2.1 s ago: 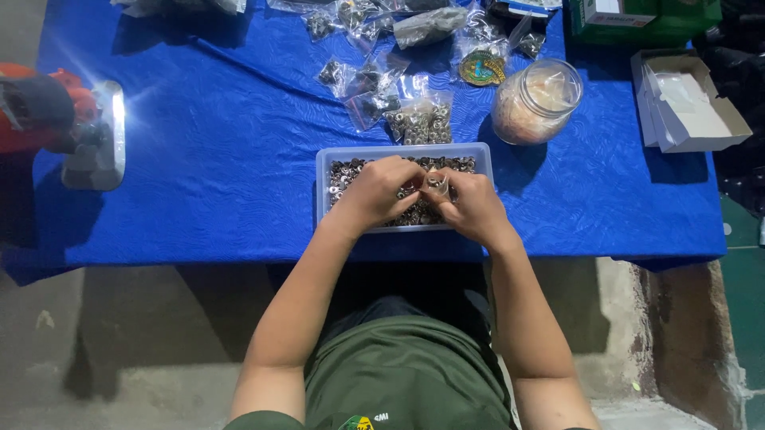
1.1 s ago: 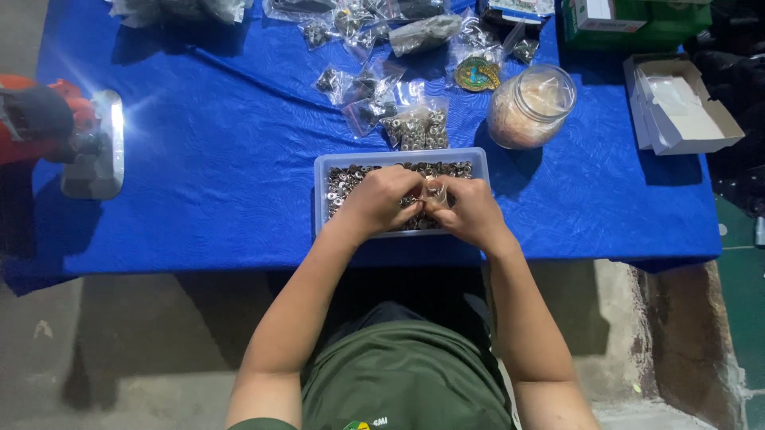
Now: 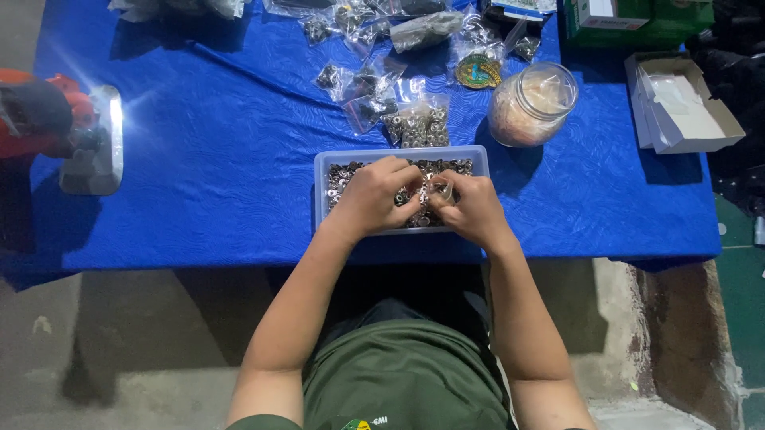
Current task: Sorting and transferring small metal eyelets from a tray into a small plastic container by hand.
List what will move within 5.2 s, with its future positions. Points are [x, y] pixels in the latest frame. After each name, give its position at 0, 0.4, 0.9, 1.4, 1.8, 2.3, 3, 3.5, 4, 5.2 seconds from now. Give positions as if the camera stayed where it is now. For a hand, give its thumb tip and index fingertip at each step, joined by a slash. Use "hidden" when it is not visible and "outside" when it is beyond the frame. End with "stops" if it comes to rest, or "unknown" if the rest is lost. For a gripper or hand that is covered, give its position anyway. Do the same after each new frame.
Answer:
small clear plastic bag of eyelets: [443, 191] [447, 188] [456, 175] [446, 189] [447, 189] [466, 168] [457, 173] [460, 170] [454, 172] [452, 174]
left hand: [423, 196]/[415, 188] [426, 189]/[425, 184] [423, 175]/[419, 173] [442, 185]/[439, 182] [447, 173]/[444, 170] [431, 205]/[433, 186] [427, 193]/[424, 186] [413, 188]/[430, 178] [422, 183]/[422, 178] [413, 183]/[414, 172]
right hand: [426, 192]/[431, 189] [430, 186]/[428, 188] [438, 165]/[440, 176] [435, 184]/[429, 184] [432, 196]/[433, 196] [448, 159]/[448, 176] [434, 168]/[442, 174] [439, 161]/[449, 164] [433, 166]/[443, 168] [433, 171]/[443, 166]

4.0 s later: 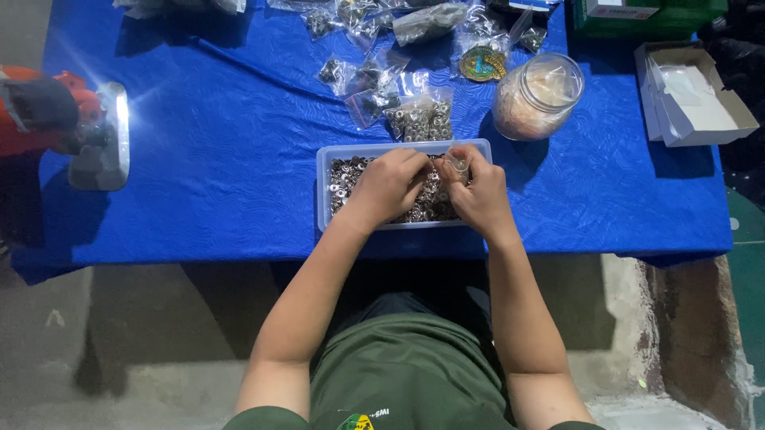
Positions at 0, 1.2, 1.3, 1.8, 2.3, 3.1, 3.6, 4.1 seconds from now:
small clear plastic bag of eyelets: [457, 166] [454, 168] [454, 168] [452, 170] [450, 175] [449, 176] [443, 175] [440, 168]
left hand: [425, 177]/[424, 173] [416, 178]/[417, 166] [422, 182]/[420, 169] [419, 180]/[421, 169] [426, 171]/[431, 162] [427, 172]/[431, 165] [433, 163]/[436, 159] [427, 158]/[416, 135]
right hand: [436, 160]/[445, 162] [435, 165]/[445, 160] [434, 168]/[444, 162] [433, 169]/[441, 163] [427, 172]/[430, 170] [437, 168]/[435, 171] [428, 178]/[436, 165] [428, 188]/[435, 161]

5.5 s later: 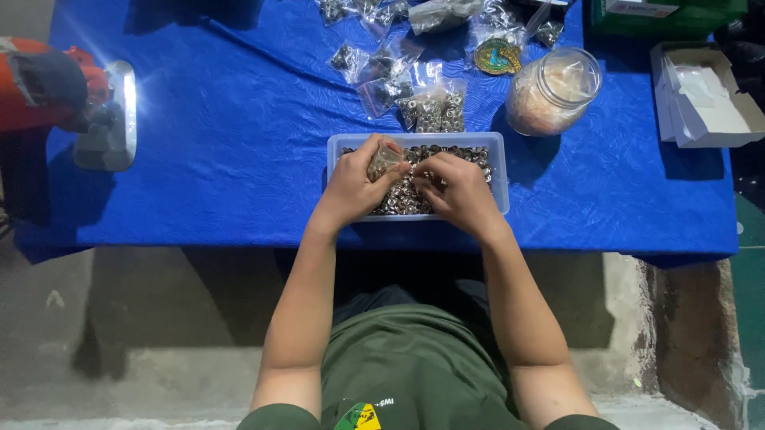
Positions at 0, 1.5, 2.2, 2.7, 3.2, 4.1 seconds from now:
small clear plastic bag of eyelets: [384, 162] [388, 167] [389, 169] [403, 181] [375, 150] [385, 157]
left hand: [408, 172]/[399, 156] [416, 178]/[403, 158] [414, 187]/[402, 164] [412, 202]/[407, 180] [397, 157]/[390, 143] [397, 166]/[397, 152]
right hand: [416, 179]/[412, 173] [415, 191]/[410, 181] [426, 173]/[426, 171] [420, 182]/[409, 177] [427, 172]/[425, 169] [425, 172]/[424, 163]

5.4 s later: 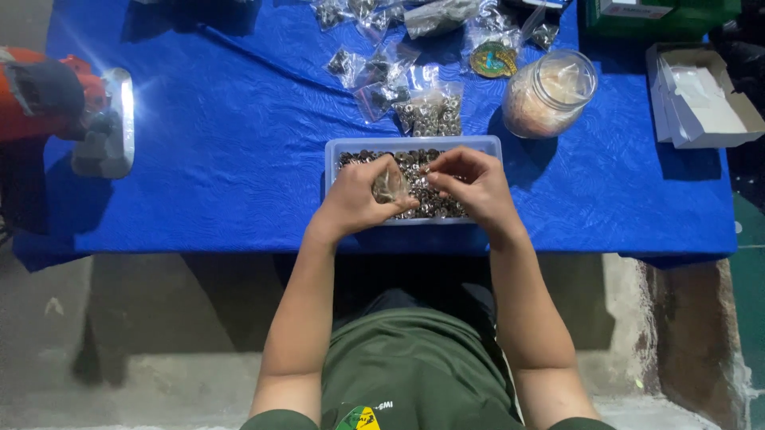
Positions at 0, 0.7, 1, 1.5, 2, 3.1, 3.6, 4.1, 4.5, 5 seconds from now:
small clear plastic bag of eyelets: [390, 184] [387, 185] [387, 188] [387, 179] [399, 185] [350, 157] [375, 171] [400, 176] [379, 172] [387, 174]
left hand: [410, 204]/[397, 186] [413, 196]/[410, 177] [412, 197]/[407, 181] [413, 195]/[406, 165] [412, 195]/[415, 169] [362, 139]/[373, 138] [401, 168]/[388, 169] [413, 190]/[404, 178] [404, 172]/[380, 170] [408, 185]/[392, 173]
right hand: [426, 178]/[429, 165] [410, 187]/[409, 177] [409, 190]/[406, 181] [432, 162]/[430, 155] [416, 183]/[417, 176] [379, 202]/[372, 184] [441, 194]/[428, 184] [416, 204]/[405, 186] [430, 205]/[427, 172] [425, 187]/[413, 178]

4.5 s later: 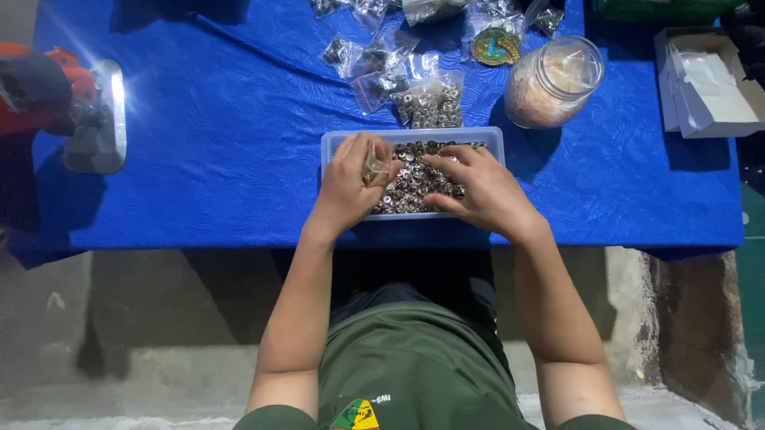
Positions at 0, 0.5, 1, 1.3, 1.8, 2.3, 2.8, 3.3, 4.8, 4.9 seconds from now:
small clear plastic bag of eyelets: [375, 165] [384, 166] [379, 166] [378, 167] [379, 167] [380, 169] [380, 167] [385, 173] [401, 167] [395, 169]
left hand: [401, 164]/[376, 163] [405, 177]/[389, 165] [405, 170]/[389, 162] [406, 171]/[390, 164] [404, 172]/[389, 163] [404, 174]/[389, 164] [404, 176]/[389, 165] [408, 184]/[398, 174] [426, 173]/[409, 169] [422, 172]/[403, 167]
right hand: [429, 198]/[426, 163] [423, 179]/[411, 170] [434, 161]/[426, 149] [440, 156]/[430, 151] [423, 173]/[417, 161] [425, 175]/[425, 164] [433, 165]/[431, 158] [430, 174]/[424, 159] [441, 165]/[439, 149] [444, 181]/[438, 161]

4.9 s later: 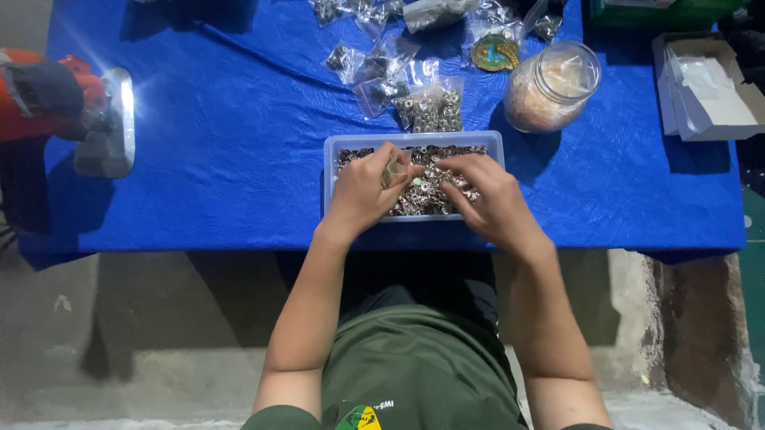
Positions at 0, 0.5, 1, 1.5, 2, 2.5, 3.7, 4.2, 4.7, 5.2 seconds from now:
small clear plastic bag of eyelets: [393, 171] [382, 174] [385, 175] [383, 174] [385, 176] [389, 178] [417, 195] [420, 211] [414, 217] [412, 217]
left hand: [421, 173]/[402, 169] [411, 173]/[393, 171] [413, 175]/[395, 172] [412, 177]/[395, 174] [413, 178]/[395, 173] [411, 182]/[400, 180] [437, 185]/[440, 181] [440, 195]/[445, 193] [442, 211]/[444, 205] [439, 218]/[440, 211]
right hand: [442, 182]/[436, 163] [442, 175]/[438, 163] [430, 182]/[430, 177] [448, 161]/[446, 161] [443, 172]/[435, 165] [436, 178]/[433, 167] [432, 188]/[434, 170] [441, 198]/[445, 180] [436, 212]/[441, 192] [434, 216]/[441, 206]

